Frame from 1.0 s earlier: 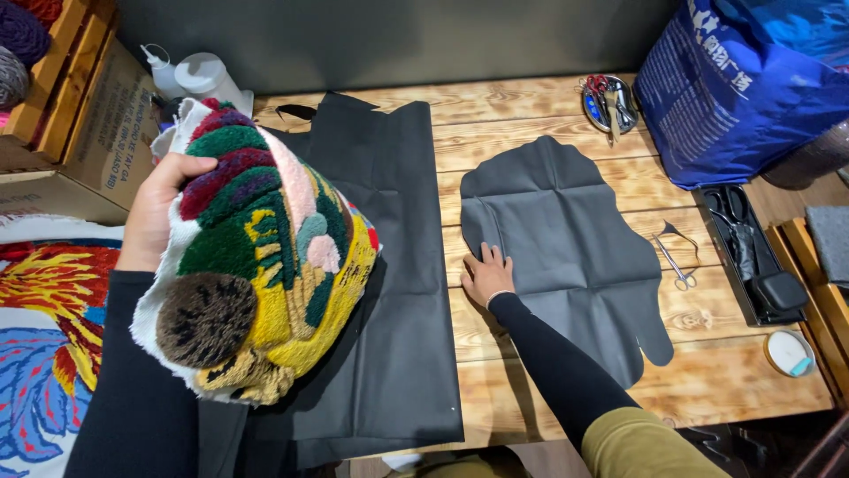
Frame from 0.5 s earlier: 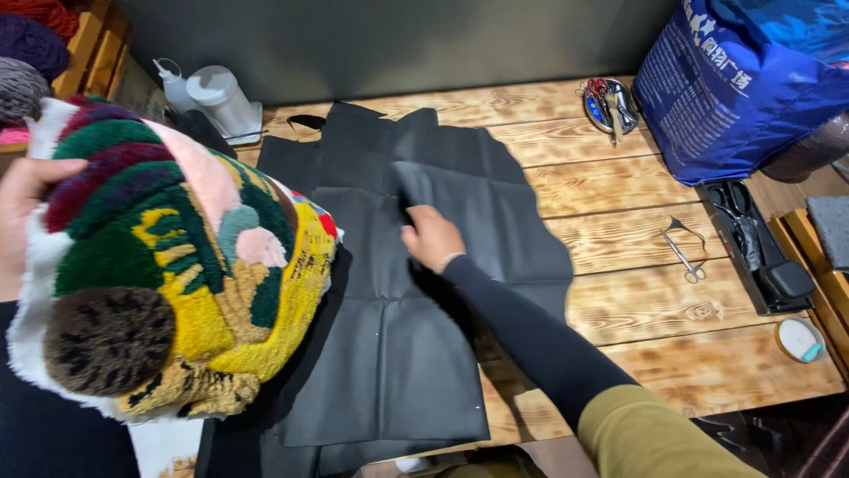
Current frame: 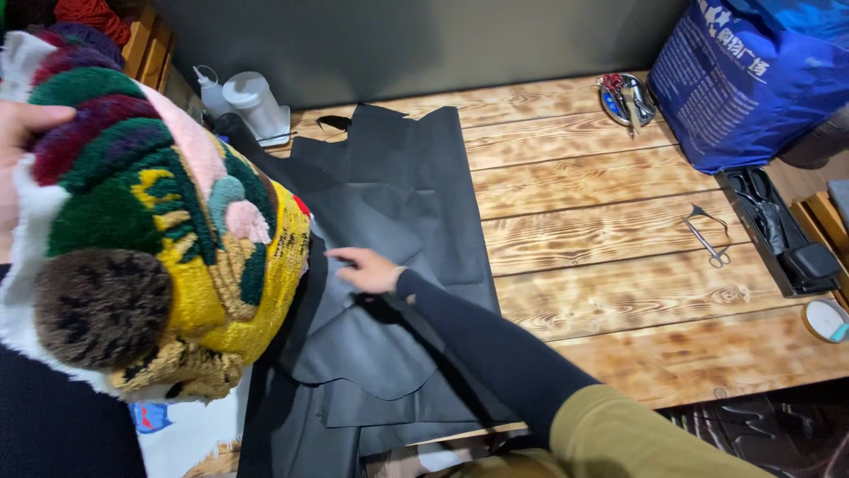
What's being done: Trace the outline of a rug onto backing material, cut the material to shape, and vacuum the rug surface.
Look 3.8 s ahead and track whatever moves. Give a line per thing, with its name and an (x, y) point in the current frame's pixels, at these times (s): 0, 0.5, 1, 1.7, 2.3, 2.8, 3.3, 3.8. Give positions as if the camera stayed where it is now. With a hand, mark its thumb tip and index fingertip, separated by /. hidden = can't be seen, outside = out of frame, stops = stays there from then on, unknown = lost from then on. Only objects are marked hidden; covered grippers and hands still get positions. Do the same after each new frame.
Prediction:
tufted rug of a child holding a rooster: (303, 229) (388, 212) (580, 228) (595, 254) (597, 256) (591, 248) stops
right hand: (339, 272)/(330, 252) (479, 179)/(458, 191) (617, 207)/(578, 193) (663, 252)/(661, 252) (670, 238)/(662, 236) (597, 223)/(605, 209) (421, 266)/(428, 245) (421, 242)/(431, 248)

